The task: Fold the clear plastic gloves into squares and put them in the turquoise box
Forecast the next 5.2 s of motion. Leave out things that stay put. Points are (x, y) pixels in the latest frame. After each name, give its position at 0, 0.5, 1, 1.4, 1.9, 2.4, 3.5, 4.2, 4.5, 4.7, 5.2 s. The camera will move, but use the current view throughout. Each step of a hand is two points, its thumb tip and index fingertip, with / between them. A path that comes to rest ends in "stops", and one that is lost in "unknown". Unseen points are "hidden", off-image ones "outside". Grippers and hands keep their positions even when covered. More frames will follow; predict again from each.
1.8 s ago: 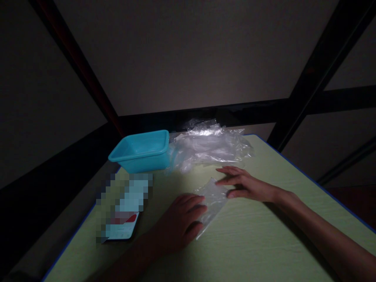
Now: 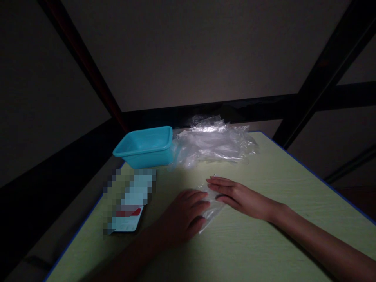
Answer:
left hand: (204, 219)/(212, 208) (204, 224)/(213, 205) (208, 235)/(215, 214) (212, 245)/(217, 219) (211, 241)/(215, 230) (211, 249)/(208, 240) (209, 256)/(195, 248) (202, 238)/(190, 246) (187, 206)/(187, 224) (188, 201)/(186, 220) (188, 198)/(186, 219)
right hand: (216, 200)/(204, 188) (214, 213)/(205, 187) (216, 205)/(205, 188) (217, 199)/(206, 190) (218, 198)/(206, 190) (218, 198)/(207, 190) (218, 198)/(206, 190) (219, 199)/(206, 190) (220, 198)/(206, 188) (225, 196)/(220, 197) (221, 203)/(212, 191)

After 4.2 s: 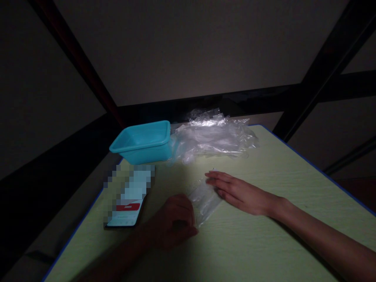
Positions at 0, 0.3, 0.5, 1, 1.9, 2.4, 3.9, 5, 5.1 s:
clear plastic glove: (206, 198) (206, 197) (207, 193) (209, 196) (213, 199) stops
left hand: (200, 231)/(189, 239) (185, 200)/(185, 217) (186, 195)/(185, 214) (186, 192)/(185, 213) (197, 174)/(199, 172) (197, 175)/(200, 174) (203, 175)/(200, 163) stops
right hand: (218, 192)/(205, 184) (218, 192)/(205, 182) (224, 189)/(219, 191) (220, 197)/(211, 185) (218, 172)/(222, 174) (219, 173)/(221, 174) (216, 171)/(220, 164) (219, 167)/(221, 162) (219, 167)/(221, 161)

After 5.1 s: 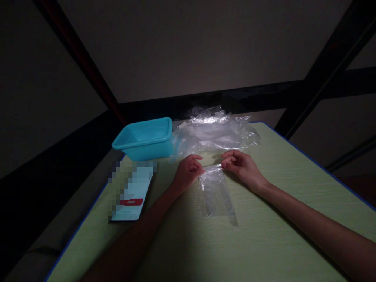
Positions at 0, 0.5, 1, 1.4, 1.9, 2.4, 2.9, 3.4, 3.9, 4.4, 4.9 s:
clear plastic glove: (216, 193) (216, 194) (216, 194) (217, 194) (215, 195) (215, 194) (216, 193) (215, 188) (217, 183) (217, 167) (218, 168)
left hand: (205, 171)/(202, 161) (205, 171)/(203, 162) (205, 172)/(203, 162) (206, 172)/(204, 163) (206, 172)/(204, 162) (205, 171)/(203, 161) (205, 171)/(202, 161) (205, 169)/(201, 158) (203, 164)/(198, 153) (210, 166)/(209, 166) (211, 170)/(210, 175)
right hand: (221, 164)/(223, 158) (216, 172)/(213, 169) (216, 169)/(214, 170) (215, 171)/(214, 173) (217, 171)/(222, 166) (218, 167)/(219, 158) (222, 163)/(224, 153) (216, 167)/(216, 166) (213, 176)/(212, 177) (216, 163)/(217, 167) (217, 163)/(217, 166)

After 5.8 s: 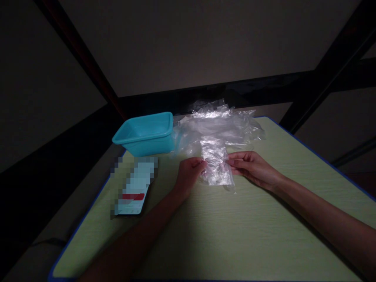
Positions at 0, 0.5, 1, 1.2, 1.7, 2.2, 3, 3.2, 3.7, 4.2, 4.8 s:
clear plastic glove: (216, 163) (216, 162) (215, 162) (215, 164) (220, 172) (223, 173) (220, 174) (220, 176) (222, 179) (222, 179) (219, 176)
left hand: (208, 163)/(206, 169) (208, 162)/(206, 168) (209, 162)/(206, 164) (208, 163)/(206, 163) (206, 164)/(209, 162) (209, 164)/(212, 165) (205, 164)/(208, 156) (207, 160)/(211, 165) (215, 166)/(210, 175) (214, 167)/(211, 177) (211, 164)/(206, 175)

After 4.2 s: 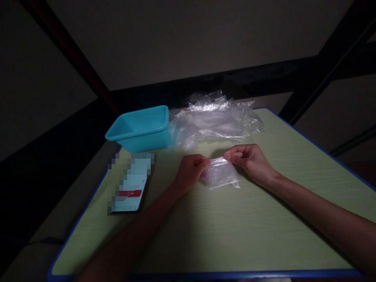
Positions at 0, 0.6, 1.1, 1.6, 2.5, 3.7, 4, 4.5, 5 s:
clear plastic glove: (220, 173) (217, 170) (218, 169) (218, 171) (218, 169) (216, 162) stops
left hand: (212, 161)/(209, 171) (209, 159)/(204, 169) (209, 159)/(205, 169) (209, 160)/(208, 167) (212, 162)/(212, 147) (213, 171)/(213, 154) (214, 171)/(213, 155) (215, 172)/(215, 157) (215, 175)/(215, 156)
right hand: (222, 158)/(224, 159) (226, 160)/(223, 149) (225, 170)/(219, 162) (226, 171)/(219, 161) (224, 168)/(213, 157) (225, 164)/(216, 150) (224, 166)/(216, 154) (223, 170)/(214, 156) (225, 171)/(214, 154)

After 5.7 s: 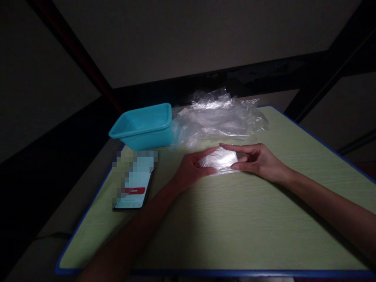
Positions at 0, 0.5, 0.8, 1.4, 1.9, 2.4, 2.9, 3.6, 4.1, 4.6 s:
left hand: (219, 172)/(217, 147) (220, 171)/(215, 145) (220, 171)/(216, 143) (220, 171)/(215, 142) (220, 171)/(211, 137) (219, 172)/(219, 156) (219, 171)/(216, 148) (219, 172)/(219, 147) (220, 170)/(215, 145) (219, 171)/(215, 142)

